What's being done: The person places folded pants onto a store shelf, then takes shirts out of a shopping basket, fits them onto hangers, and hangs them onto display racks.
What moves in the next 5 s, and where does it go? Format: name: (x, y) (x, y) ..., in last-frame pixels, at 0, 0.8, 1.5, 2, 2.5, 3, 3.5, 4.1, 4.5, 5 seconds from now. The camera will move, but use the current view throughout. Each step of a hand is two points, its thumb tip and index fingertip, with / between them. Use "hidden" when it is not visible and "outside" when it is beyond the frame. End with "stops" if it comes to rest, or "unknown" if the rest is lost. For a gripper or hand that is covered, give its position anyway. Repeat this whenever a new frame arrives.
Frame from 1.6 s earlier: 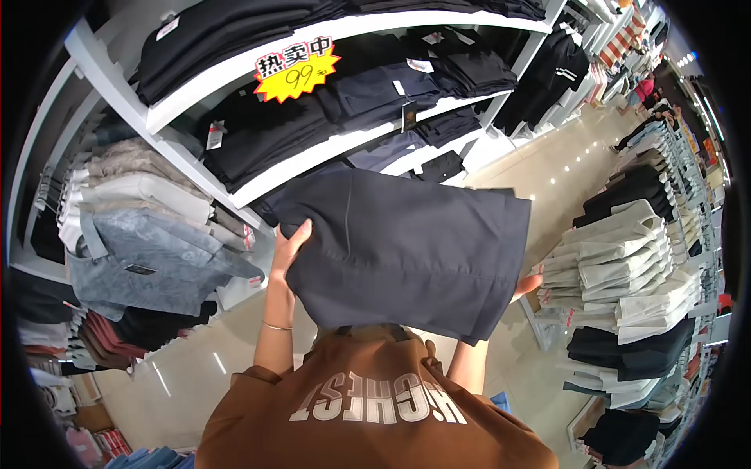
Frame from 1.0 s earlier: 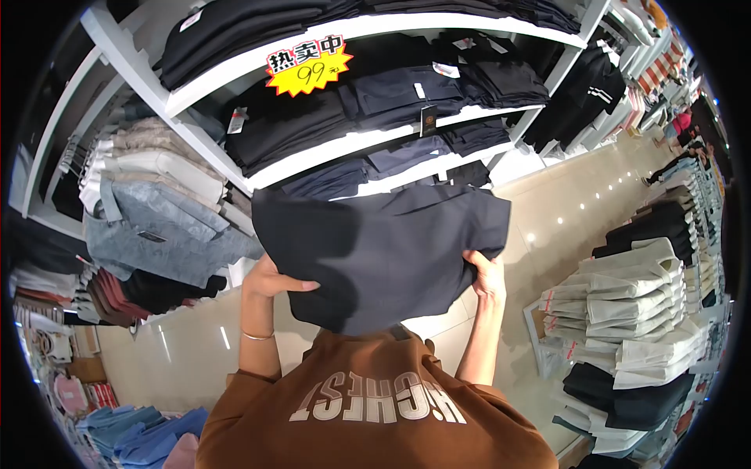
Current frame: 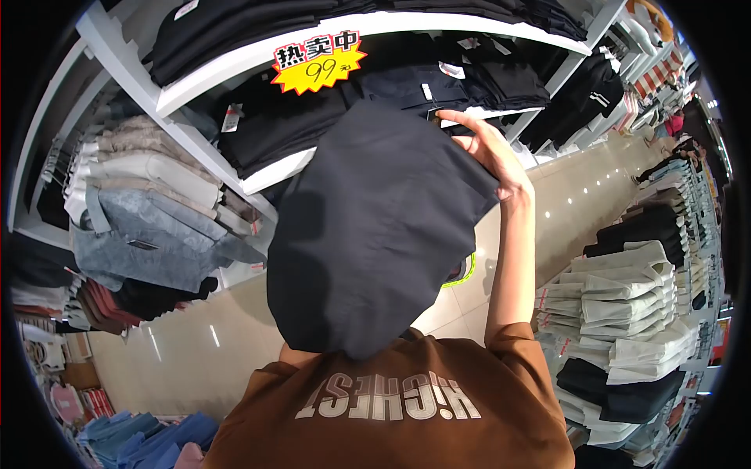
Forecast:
dark gray pants: (370, 229) (341, 215) (419, 226) (440, 210) (425, 223) (423, 215) (425, 212) (430, 193) (407, 203) (338, 195)
left hand: (408, 239)/(408, 191) (365, 260)/(360, 214) (468, 219)/(458, 162) (429, 256)/(435, 244) (344, 227)/(372, 209) (352, 224)/(379, 216) (359, 224)/(373, 215) (374, 210)/(377, 183) (372, 215)/(374, 205) (306, 213)/(309, 200)
right hand: (478, 119)/(441, 117) (410, 226)/(408, 212) (438, 198)/(444, 183) (449, 216)/(451, 197) (453, 238)/(454, 221) (440, 218)/(442, 201) (456, 215)/(458, 197) (509, 194)/(514, 182) (493, 198)/(495, 190) (386, 181)/(377, 145)

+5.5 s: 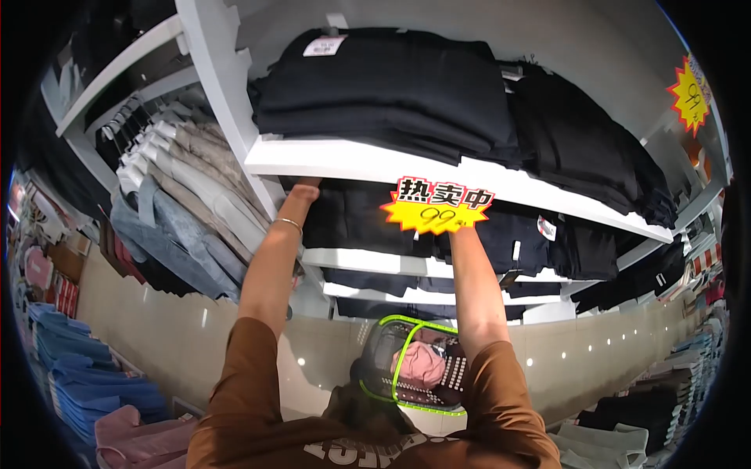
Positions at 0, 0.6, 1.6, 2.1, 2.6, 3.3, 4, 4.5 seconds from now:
dark gray pants: (366, 213) (392, 232) (430, 210) stops
black shopping basket with green handles: (419, 366) (419, 366) (419, 366) (426, 366) (458, 376) (531, 389) (571, 375) (578, 368)
pink shirt: (419, 365) (419, 365) (419, 365) (419, 365) (449, 372) (510, 383) (553, 374) (558, 368)
left hand: (331, 159)/(330, 155) (365, 211)/(354, 189) (425, 442)/(414, 435) (420, 453)/(413, 449) (399, 437)/(396, 436) (458, 441)/(452, 441) (573, 379)/(570, 379) (548, 383)/(541, 387)
right hand: (430, 170)/(424, 170) (430, 272)/(447, 253) (474, 411)/(478, 407) (473, 392)/(473, 394) (491, 392)/(493, 399) (558, 396)/(554, 399) (548, 411)/(550, 397) (532, 421)/(527, 413)

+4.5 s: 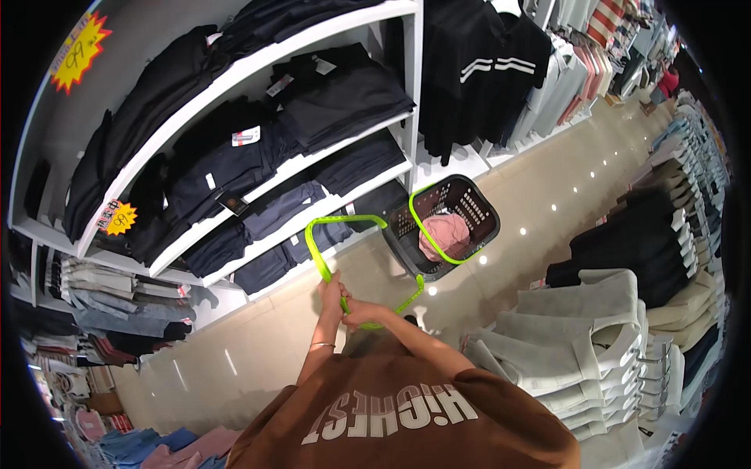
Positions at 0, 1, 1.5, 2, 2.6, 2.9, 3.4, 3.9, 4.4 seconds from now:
black shopping basket with green handles: (442, 227) (428, 221) (461, 205) (478, 202) (495, 199) (512, 194) (531, 185) (515, 194) (493, 206)
pink shirt: (444, 236) (433, 234) (458, 222) (473, 219) (488, 215) (503, 210) (519, 203) (506, 209) (485, 220)
left hand: (338, 271)/(336, 279) (311, 256)/(307, 262) (344, 216)/(341, 223) (351, 203)/(349, 211) (374, 217)/(373, 225) (414, 212)/(414, 222) (450, 202)/(450, 212) (425, 223)/(426, 233) (387, 240)/(387, 249)
right hand: (343, 322)/(340, 314) (313, 304)/(312, 302) (388, 268)/(381, 265) (512, 262)/(508, 264) (517, 268)/(518, 274) (539, 244)/(538, 247) (544, 233)/(541, 236) (535, 232)/(532, 234) (537, 233)/(534, 235)

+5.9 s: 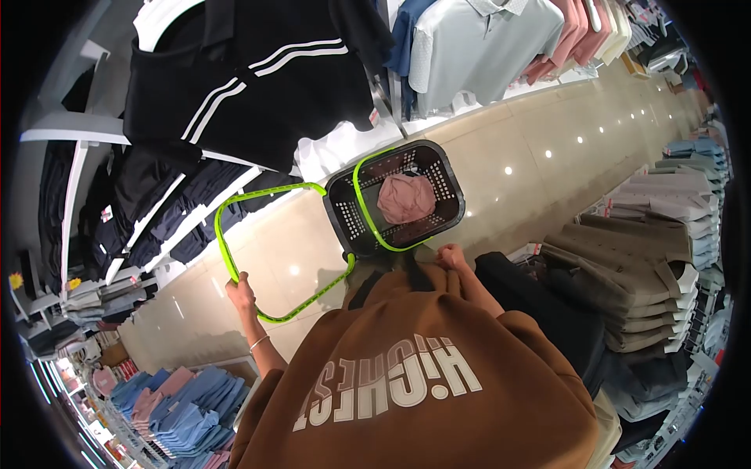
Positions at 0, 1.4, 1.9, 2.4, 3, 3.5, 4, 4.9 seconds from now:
black shopping basket with green handles: (394, 199) (373, 211) (384, 215) (407, 203) (527, 150) (573, 130) (604, 113) (644, 108)
pink shirt: (406, 198) (390, 209) (405, 214) (428, 204) (536, 155) (572, 135) (599, 117) (642, 109)
left hand: (243, 273)/(245, 283) (285, 242)/(281, 255) (386, 214)/(385, 220) (411, 200)/(407, 203) (512, 155)/(509, 161) (471, 156)/(468, 157) (537, 136)/(533, 141) (609, 115)/(605, 120)
right hand: (440, 250)/(439, 251) (440, 245)/(438, 246) (376, 250)/(373, 249) (396, 220)/(401, 218) (504, 180)/(506, 184) (468, 197)/(462, 194) (539, 163)/(539, 170) (608, 127)/(604, 127)

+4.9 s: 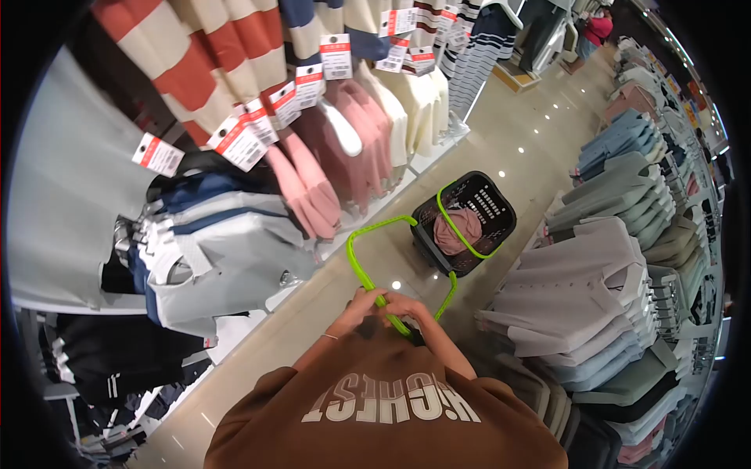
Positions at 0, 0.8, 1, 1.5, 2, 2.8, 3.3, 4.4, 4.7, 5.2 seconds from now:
black shopping basket with green handles: (464, 224) (493, 191) (491, 192) (458, 216) (386, 266) (337, 310) (336, 309) (348, 304) stops
pink shirt: (458, 230) (486, 201) (484, 202) (453, 225) (394, 268) (348, 299) (348, 298) (355, 302) stops
left hand: (384, 290)/(385, 294) (428, 222)/(431, 228) (425, 230)/(428, 236) (414, 260)/(427, 264) (330, 338)/(334, 352) (374, 330)/(371, 327) (384, 320)/(382, 319) (416, 324)/(415, 340) (425, 318)/(419, 340) (415, 321)/(410, 339)
right hand: (378, 314)/(377, 311) (427, 227)/(427, 232) (419, 227)/(423, 230) (382, 235)/(393, 234) (291, 325)/(295, 326) (340, 314)/(339, 310) (358, 303)/(359, 297) (391, 270)/(395, 272) (391, 271)/(397, 269) (368, 289)/(373, 286)

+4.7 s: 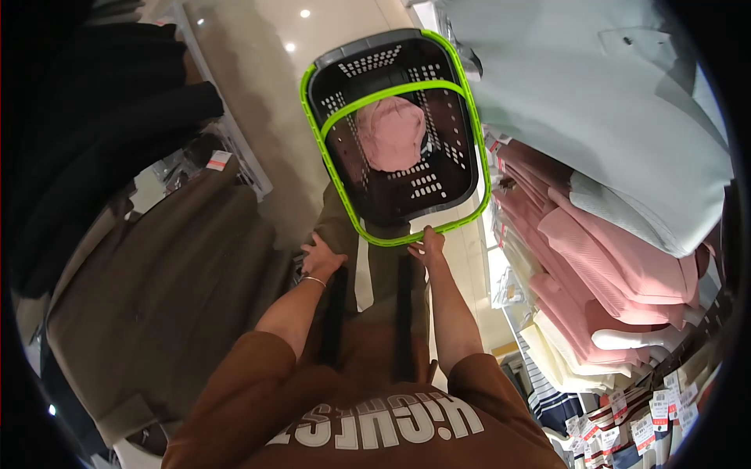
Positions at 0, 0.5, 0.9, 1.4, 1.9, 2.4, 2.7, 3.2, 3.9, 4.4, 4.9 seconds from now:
pink shirt: (391, 134) (391, 134) (389, 131) (390, 132) (396, 132) (405, 173) (444, 246) (454, 358) (435, 443) (504, 443) outside
left hand: (346, 258)/(314, 234) (344, 239)/(317, 219) (340, 230)/(317, 212) (341, 227)/(318, 211) (346, 239)/(321, 222) (339, 257)/(318, 238) (366, 255)/(345, 233) (416, 247)/(412, 234) (451, 324)/(452, 330) outside unknown
right hand: (426, 227)/(423, 232) (418, 191)/(418, 199) (397, 143)/(400, 139) (410, 137)/(410, 137) (433, 137)/(425, 131) (416, 200)/(408, 198) (464, 256)/(450, 251) outside/(483, 452) outside (462, 412)/(475, 402) (627, 347)/(625, 351)

